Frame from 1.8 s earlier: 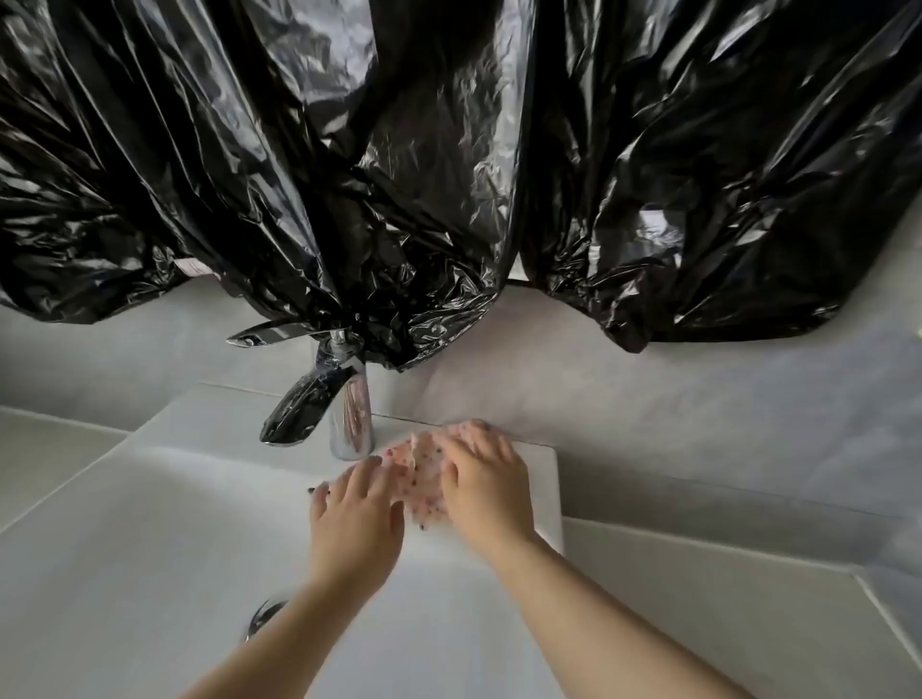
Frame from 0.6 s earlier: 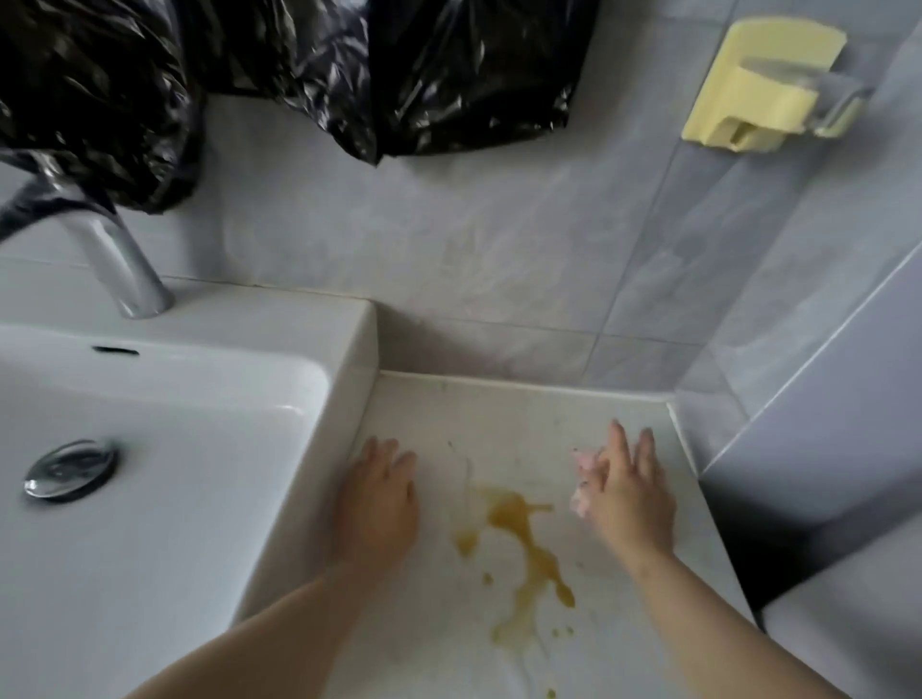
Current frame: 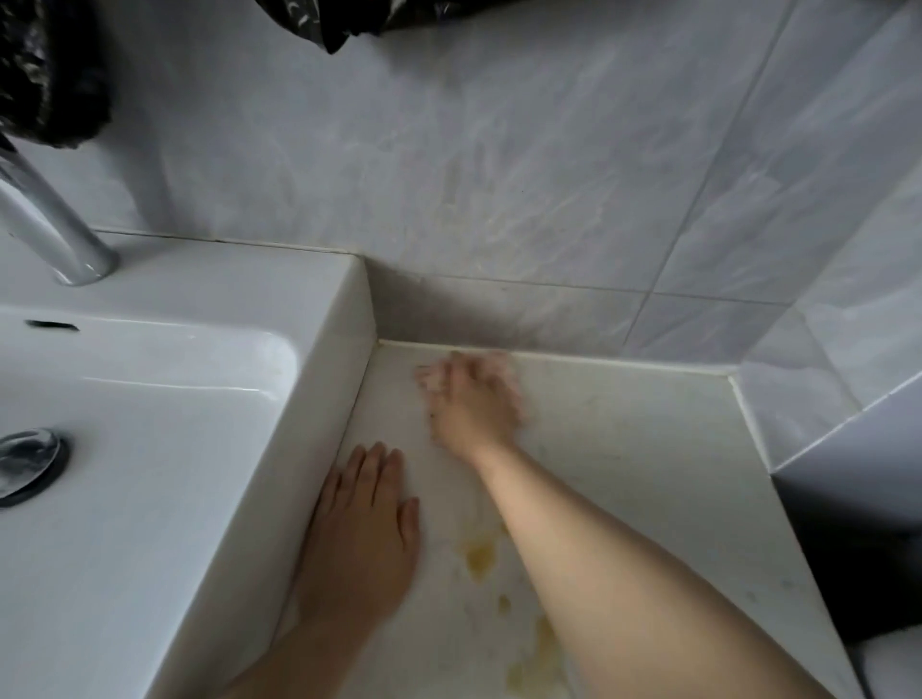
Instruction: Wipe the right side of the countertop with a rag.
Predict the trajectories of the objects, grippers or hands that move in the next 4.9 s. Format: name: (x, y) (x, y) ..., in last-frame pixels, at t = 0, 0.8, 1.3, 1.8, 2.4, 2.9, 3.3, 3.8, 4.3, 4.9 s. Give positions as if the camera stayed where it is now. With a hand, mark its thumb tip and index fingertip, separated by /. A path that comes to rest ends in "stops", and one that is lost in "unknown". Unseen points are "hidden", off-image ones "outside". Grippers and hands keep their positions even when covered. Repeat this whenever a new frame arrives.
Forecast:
pink patterned rag: (468, 383) (629, 393) (715, 407) (707, 458) (412, 439) (399, 418) (716, 442) (735, 484) (729, 479) (704, 536)
left hand: (404, 502)/(386, 472) (404, 500)/(385, 470) (403, 497)/(383, 471) (402, 539)/(370, 513) (391, 563)/(359, 522) stops
right hand: (440, 385)/(452, 358) (597, 391)/(607, 361) (669, 413)/(686, 382) (666, 454)/(662, 421) (374, 443)/(367, 405) (368, 423)/(370, 383) (659, 434)/(666, 399) (695, 471)/(690, 430) (681, 470)/(675, 427) (666, 543)/(657, 500)

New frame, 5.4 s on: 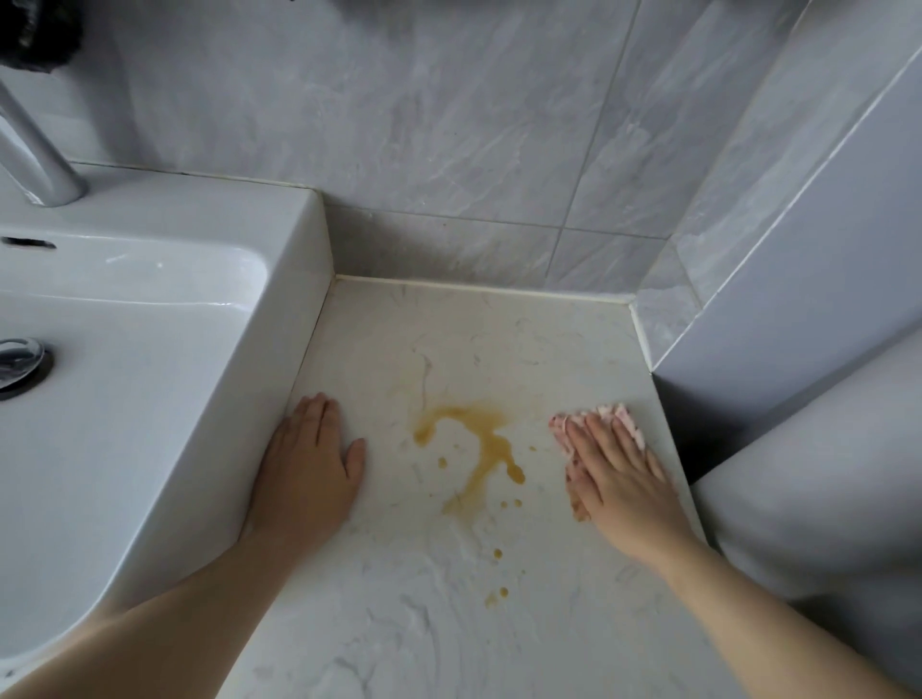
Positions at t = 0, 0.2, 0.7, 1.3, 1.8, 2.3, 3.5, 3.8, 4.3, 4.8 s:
pink patterned rag: (602, 451) (593, 451) (517, 437) (455, 426) (391, 409) (347, 384) (581, 463) (607, 424) (631, 434) (641, 431)
left hand: (356, 444)/(322, 427) (358, 475)/(321, 456) (357, 481)/(320, 460) (356, 480)/(320, 459) (346, 497)/(312, 470) (342, 497)/(316, 473) (347, 492)/(315, 451) (350, 493)/(316, 455) (345, 495)/(310, 472) (346, 492)/(310, 459)
right hand: (577, 455)/(578, 429) (557, 447)/(560, 412) (493, 445)/(493, 412) (434, 429)/(428, 398) (365, 410)/(353, 375) (312, 389)/(308, 352) (549, 462)/(544, 429) (568, 426)/(571, 393) (570, 422)/(572, 387) (567, 413)/(582, 375)

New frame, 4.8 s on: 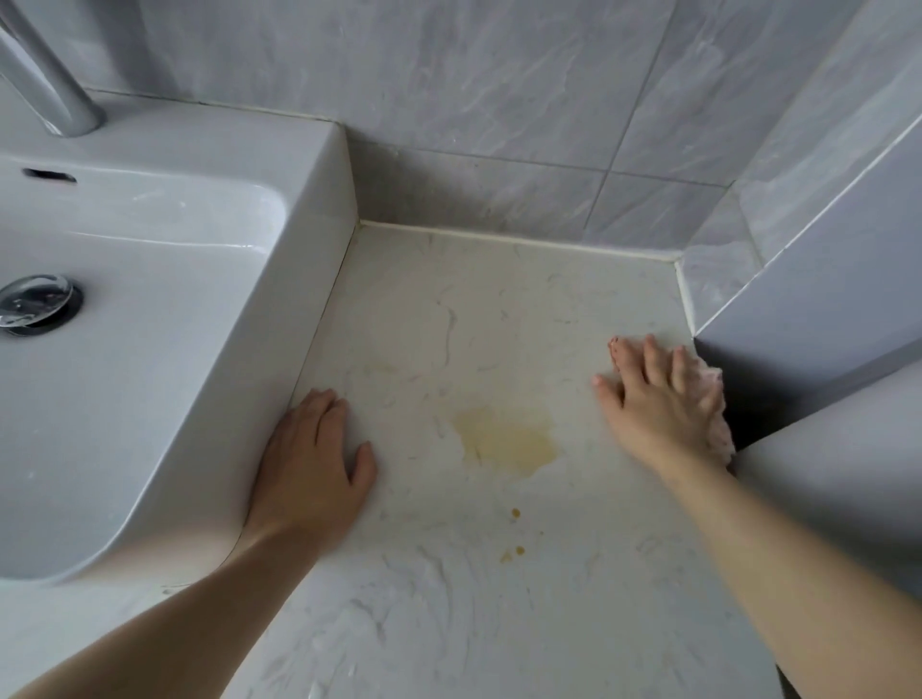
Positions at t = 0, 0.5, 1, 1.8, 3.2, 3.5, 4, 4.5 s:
pink patterned rag: (677, 399) (662, 403) (616, 427) (622, 425) (396, 394) (570, 401) (663, 439) (678, 439)
left hand: (365, 442)/(331, 407) (366, 442)/(333, 404) (364, 444)/(333, 412) (365, 500)/(326, 455) (355, 518)/(327, 469) stops
right hand: (597, 376)/(617, 337) (570, 386)/(594, 349) (526, 412)/(554, 373) (544, 425)/(564, 375) (335, 415)/(307, 384) (483, 390)/(497, 353) (604, 405)/(622, 372) (601, 410)/(609, 371)

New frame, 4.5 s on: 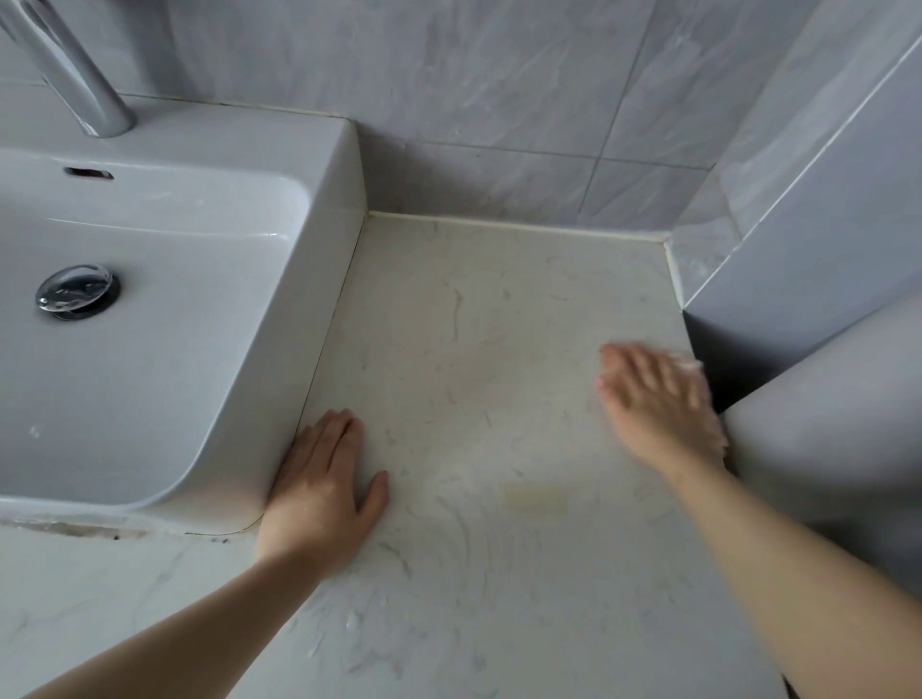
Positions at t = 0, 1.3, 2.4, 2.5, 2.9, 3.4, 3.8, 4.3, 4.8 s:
pink patterned rag: (668, 399) (664, 507) (602, 498) (557, 567) (523, 519) (540, 547) (615, 403) (498, 423) (479, 522)
left hand: (376, 472)/(346, 434) (376, 467)/(345, 429) (368, 505)/(350, 456) (367, 505)/(349, 456) (368, 503)/(350, 454) (368, 504)/(349, 455) (371, 491)/(349, 452) (368, 491)/(350, 456) (358, 520)/(349, 472)
right hand: (598, 375)/(605, 342) (583, 504)/(592, 449) (499, 492)/(540, 439) (462, 577)/(500, 514) (423, 529)/(459, 470) (462, 582)/(485, 515) (521, 409)/(544, 367) (409, 436)/(431, 387) (390, 575)/(417, 507)

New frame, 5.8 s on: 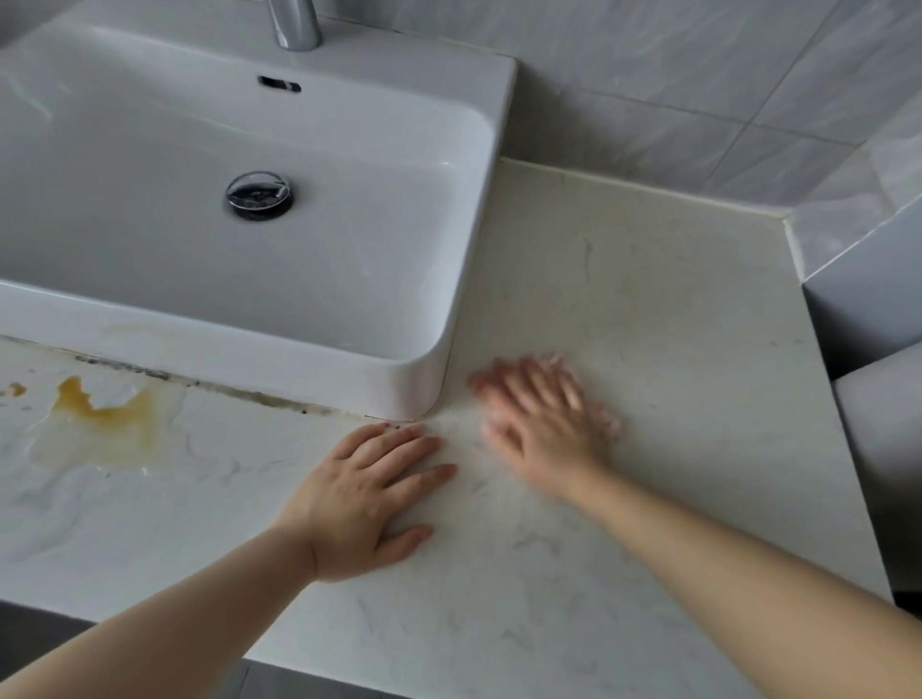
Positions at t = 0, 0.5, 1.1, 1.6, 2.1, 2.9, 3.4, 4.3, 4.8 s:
pink patterned rag: (550, 396) (514, 370) (507, 437) (529, 455) (643, 457) (597, 460) (719, 491) (565, 477) (597, 504)
left hand: (429, 516)/(444, 460) (425, 519)/(442, 462) (422, 515)/(427, 461) (429, 512)/(432, 460) (443, 517)/(431, 461) (443, 517)/(427, 460) (441, 516)/(427, 461) (412, 500)/(400, 447) (415, 495)/(403, 446)
right hand: (484, 407)/(483, 367) (458, 370)/(464, 326) (422, 456)/(438, 390) (489, 458)/(475, 420) (615, 461)/(611, 417) (553, 474)/(563, 421) (637, 480)/(659, 431) (532, 498)/(528, 447) (576, 515)/(577, 455)

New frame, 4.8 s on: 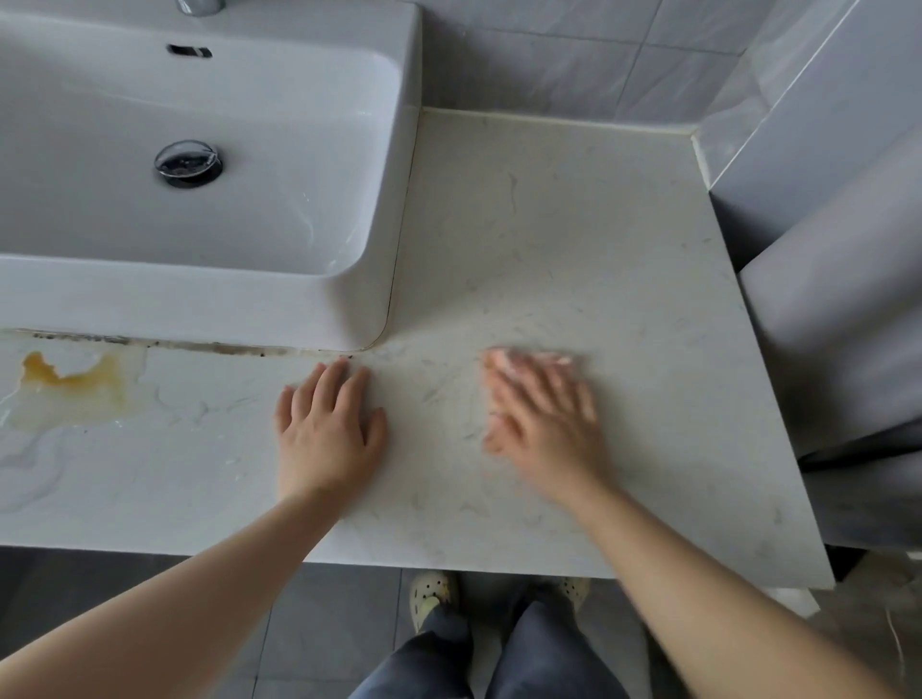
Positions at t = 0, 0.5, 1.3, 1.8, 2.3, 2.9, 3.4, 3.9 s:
pink patterned rag: (533, 393) (609, 440) (736, 479) (710, 458) (666, 500) (722, 435) (630, 406) (449, 394)
left hand: (372, 409)/(359, 374) (431, 467)/(419, 423) (483, 459)/(444, 405) (480, 460)/(444, 412) (486, 458)/(447, 404) (469, 477)/(446, 423) (357, 487)/(327, 379) (289, 526)/(270, 379)
right hand: (515, 405)/(513, 357) (571, 457)/(569, 399) (695, 492)/(687, 438) (678, 487)/(667, 432) (638, 526)/(623, 462) (684, 422)/(703, 378) (564, 405)/(586, 355) (403, 405)/(420, 346)

